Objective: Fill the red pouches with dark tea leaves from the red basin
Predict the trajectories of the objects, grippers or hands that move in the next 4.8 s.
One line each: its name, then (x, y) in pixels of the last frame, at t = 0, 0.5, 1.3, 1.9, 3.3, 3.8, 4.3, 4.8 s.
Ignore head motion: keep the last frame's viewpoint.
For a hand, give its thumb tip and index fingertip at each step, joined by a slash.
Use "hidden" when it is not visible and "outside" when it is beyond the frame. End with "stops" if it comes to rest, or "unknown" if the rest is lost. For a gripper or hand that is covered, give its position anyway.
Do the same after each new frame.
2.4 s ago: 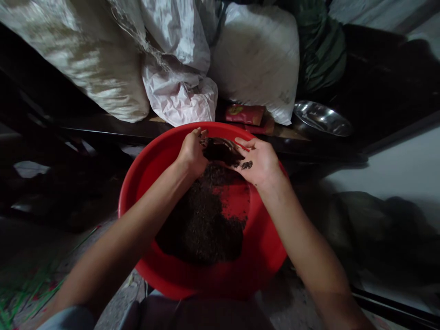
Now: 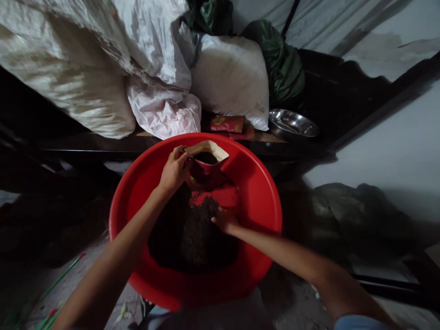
red paper pouch: (206, 166) (207, 167) (201, 180) (204, 197) (190, 203) (184, 206) (202, 203) (204, 202)
left hand: (190, 161)/(193, 158) (190, 161)/(193, 157) (182, 175)/(184, 179) (176, 191)/(178, 194) (181, 197)/(183, 198) (175, 199)/(176, 202) (171, 198)/(179, 202) (172, 192)/(175, 193)

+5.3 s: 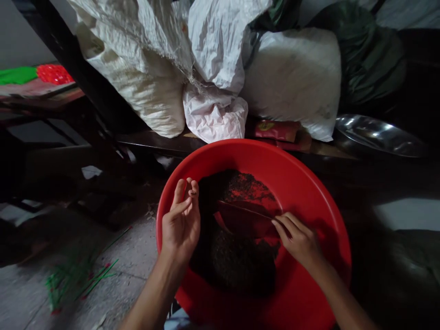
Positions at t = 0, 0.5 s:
left hand: (193, 199)/(183, 181) (201, 188)/(198, 185)

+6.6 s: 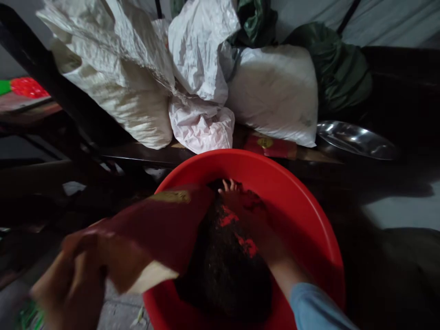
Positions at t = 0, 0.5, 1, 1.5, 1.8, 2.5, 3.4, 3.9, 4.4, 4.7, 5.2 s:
red paper pouch: hidden hidden (218, 205) (215, 188) (215, 190) (214, 191) (210, 191) (209, 195) (217, 192) (215, 194) (206, 187)
right hand: (218, 191)/(217, 183) (193, 265)/(186, 244) (222, 287)/(211, 264) (242, 206)/(230, 198) unknown

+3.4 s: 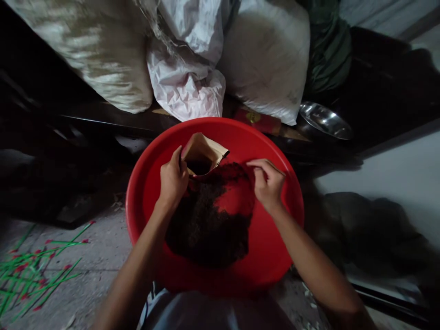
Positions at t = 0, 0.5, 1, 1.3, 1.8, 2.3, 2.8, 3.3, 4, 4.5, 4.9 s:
red paper pouch: (203, 157) (202, 162) (210, 158) (208, 160) (199, 153) (192, 157) (197, 160) (195, 167) (196, 155) (197, 157) (194, 162)
left hand: (181, 161)/(181, 146) (181, 168)/(180, 151) (188, 166)/(189, 148) (192, 165)/(191, 144) (177, 161)/(177, 144) (170, 162)/(171, 146) (177, 167)/(178, 149) (180, 170)/(179, 148) (178, 152)/(180, 138) (179, 156)/(185, 144) (175, 165)/(176, 150)
right hand: (251, 167)/(240, 165) (209, 229)/(220, 218) (221, 205)/(219, 194) (212, 159)/(200, 139) (235, 174)/(234, 167) (189, 225)/(186, 205) (196, 246)/(191, 232) (192, 159)/(185, 145) (164, 194)/(161, 188) (187, 254)/(176, 235) (210, 258)/(199, 248)

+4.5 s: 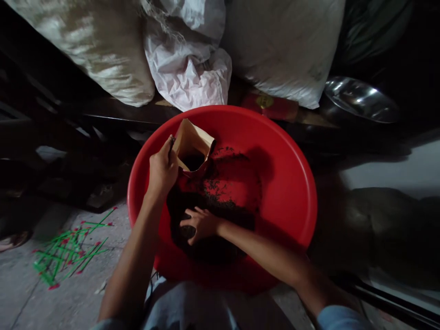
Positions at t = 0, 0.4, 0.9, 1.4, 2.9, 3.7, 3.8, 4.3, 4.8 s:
red paper pouch: (192, 150) (189, 156) (179, 159) (182, 153) (187, 151) (188, 153) (189, 154) (184, 166) (183, 156)
left hand: (172, 150)/(179, 137) (167, 160)/(170, 143) (167, 161)/(166, 141) (168, 155)/(162, 137) (175, 155)/(169, 130) (178, 154)/(168, 138) (178, 155)/(168, 138) (175, 159)/(171, 140) (175, 158)/(167, 139)
right hand: (188, 245)/(178, 226) (208, 251)/(198, 240) (179, 155)/(166, 144) (223, 217)/(232, 202) (235, 144)/(227, 140) (203, 251)/(194, 234) (204, 251)/(195, 238) (175, 163)/(165, 151) (218, 187)/(214, 185)

